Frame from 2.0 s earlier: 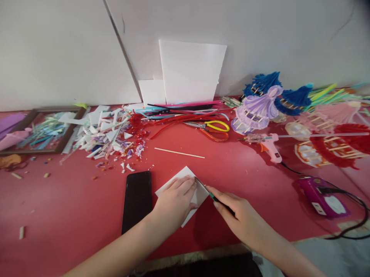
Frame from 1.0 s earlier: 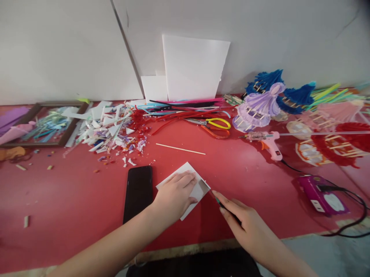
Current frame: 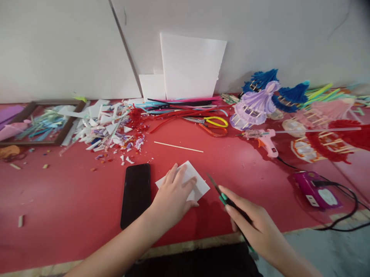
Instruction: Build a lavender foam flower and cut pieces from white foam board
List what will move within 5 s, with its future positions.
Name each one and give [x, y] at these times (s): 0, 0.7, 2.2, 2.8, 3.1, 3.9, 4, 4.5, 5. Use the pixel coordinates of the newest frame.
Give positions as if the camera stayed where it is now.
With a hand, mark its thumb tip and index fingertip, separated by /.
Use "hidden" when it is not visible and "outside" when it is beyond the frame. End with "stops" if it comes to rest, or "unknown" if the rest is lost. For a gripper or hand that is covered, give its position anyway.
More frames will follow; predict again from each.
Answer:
small white foam board piece: [184, 187] [185, 187] [185, 188] [185, 187] [185, 187] [194, 181] [194, 182] [193, 191] [195, 193]
black and green craft knife: [235, 209] [210, 184] [209, 190] [220, 203] [232, 218] [246, 182] [246, 181] hidden hidden
left hand: [195, 204]/[196, 180] [197, 203]/[192, 171] [197, 200]/[191, 170] [196, 201]/[192, 169] [196, 201]/[190, 169] [200, 201]/[198, 167] [200, 203]/[199, 169] [198, 214]/[201, 175] [196, 213]/[199, 175]
right hand: [229, 205]/[216, 186] [206, 181]/[195, 167] [213, 191]/[200, 175] [222, 203]/[208, 186] [231, 217]/[216, 196] [241, 180]/[239, 167] [237, 172]/[232, 163] [206, 174]/[201, 172] [206, 174]/[201, 173]

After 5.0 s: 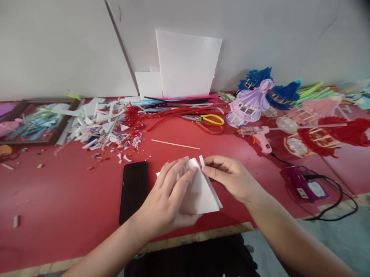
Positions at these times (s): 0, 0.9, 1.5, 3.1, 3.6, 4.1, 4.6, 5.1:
small white foam board piece: [191, 189] [189, 181] [193, 183] [202, 199] [186, 191] [170, 183] [156, 176] [166, 193]
narrow white foam strip: [211, 182] [204, 160] [209, 173] [205, 174] [203, 179] [207, 164] [230, 161] [243, 150]
left hand: [193, 207]/[195, 170] [192, 197]/[190, 165] [190, 198]/[192, 166] [208, 220]/[194, 177] unknown
right hand: [201, 169]/[197, 168] [202, 164]/[199, 166] [206, 174]/[207, 179] [208, 181]/[209, 194] [207, 182]/[207, 192] [209, 171]/[210, 183] [229, 164]/[224, 167] [231, 158]/[238, 153]

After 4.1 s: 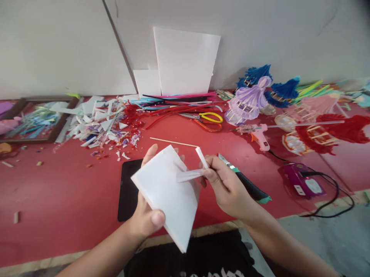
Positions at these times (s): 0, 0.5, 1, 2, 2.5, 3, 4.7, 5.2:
small white foam board piece: [167, 179] [153, 172] [162, 188] [189, 201] [179, 209] [180, 204] [92, 184] [167, 197]
narrow white foam strip: [203, 161] [225, 158] [238, 147] [202, 164] [201, 167] [197, 166] [189, 136] hidden
right hand: [205, 167]/[206, 179] [225, 160]/[219, 163] [226, 155]/[233, 149] [190, 172]/[195, 181] [191, 173]/[198, 181] [185, 174]/[190, 182] [178, 129]/[184, 142] [83, 108]/[91, 106]

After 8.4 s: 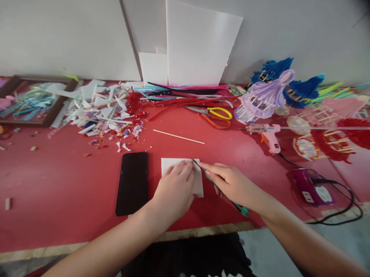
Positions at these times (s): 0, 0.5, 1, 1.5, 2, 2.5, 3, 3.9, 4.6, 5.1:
small white foam board piece: [182, 178] [182, 178] [182, 177] [182, 177] [183, 178] [182, 177] [183, 177] [187, 178] [198, 221] [166, 193]
black and green craft knife: [221, 189] [222, 188] [222, 188] [223, 191] [226, 194] [236, 203] [238, 202] [222, 171] [235, 188] [224, 180]
white foam triangle with paper tail: hidden hidden hidden hidden hidden hidden hidden [203, 162] [215, 177] [201, 166]
left hand: [194, 191]/[195, 168] [194, 193]/[195, 167] [194, 192]/[194, 168] [194, 192]/[195, 168] [195, 192]/[195, 167] [195, 192]/[195, 169] [190, 200]/[197, 172] [190, 200]/[191, 161] [190, 275]/[205, 174] [138, 194]/[176, 154]
right hand: [208, 171]/[197, 161] [207, 171]/[195, 162] [209, 173]/[197, 163] [211, 177]/[199, 165] [215, 180]/[202, 169] [224, 192]/[211, 178] [227, 186]/[217, 173] [202, 162]/[207, 159] [216, 178]/[213, 170] [200, 167]/[206, 164]

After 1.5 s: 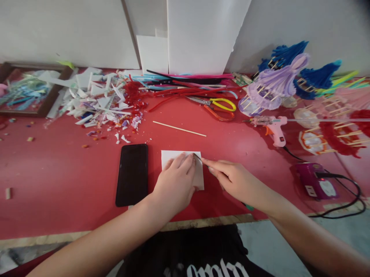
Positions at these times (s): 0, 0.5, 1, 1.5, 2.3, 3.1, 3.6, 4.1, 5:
small white foam board piece: [182, 170] [183, 170] [182, 170] [183, 169] [188, 170] [199, 213] [165, 184] [140, 155] [188, 181]
black and green craft knife: [225, 183] [227, 187] [237, 195] [238, 195] [222, 162] [235, 177] [223, 169] [222, 175] [166, 112]
white foam triangle with paper tail: hidden hidden hidden hidden [204, 155] [217, 169] [202, 158] [199, 169] hidden
left hand: [194, 184]/[196, 160] [195, 185]/[196, 160] [195, 185]/[195, 161] [190, 192]/[198, 164] [190, 192]/[192, 153] [190, 267]/[207, 165] [133, 185]/[175, 144] [106, 144]/[138, 131] [194, 215]/[188, 160]
right hand: [212, 170]/[200, 157] [216, 173]/[203, 162] [225, 184]/[212, 170] [228, 179]/[218, 165] [204, 155]/[208, 151] [218, 169]/[215, 161] [202, 158]/[207, 155] [198, 170]/[204, 168] [146, 112]/[149, 110]

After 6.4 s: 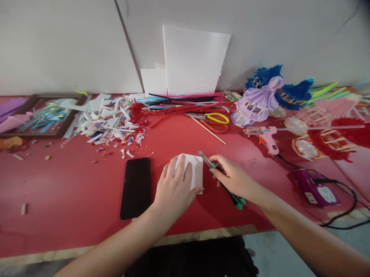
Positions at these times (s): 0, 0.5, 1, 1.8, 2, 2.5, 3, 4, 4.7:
small white foam board piece: [186, 175] [183, 185] [183, 185] [183, 185] [183, 185] [183, 185] [183, 185] [185, 184] [190, 195]
black and green craft knife: [223, 179] [219, 182] [215, 184] [214, 185] [214, 185] [215, 185] [214, 184] [234, 204] [215, 190]
left hand: [200, 187]/[191, 164] [198, 198]/[192, 172] [198, 200]/[194, 174] [198, 200]/[194, 173] [198, 201]/[194, 173] [198, 200]/[195, 173] [198, 200]/[196, 172] [201, 198]/[193, 173] [196, 193]/[192, 172]
right hand: [213, 168]/[208, 164] [212, 177]/[200, 165] [209, 180]/[197, 166] [210, 181]/[196, 169] [210, 180]/[196, 168] [211, 180]/[196, 169] [209, 178]/[195, 167] [225, 196]/[213, 180] [209, 185]/[194, 167]

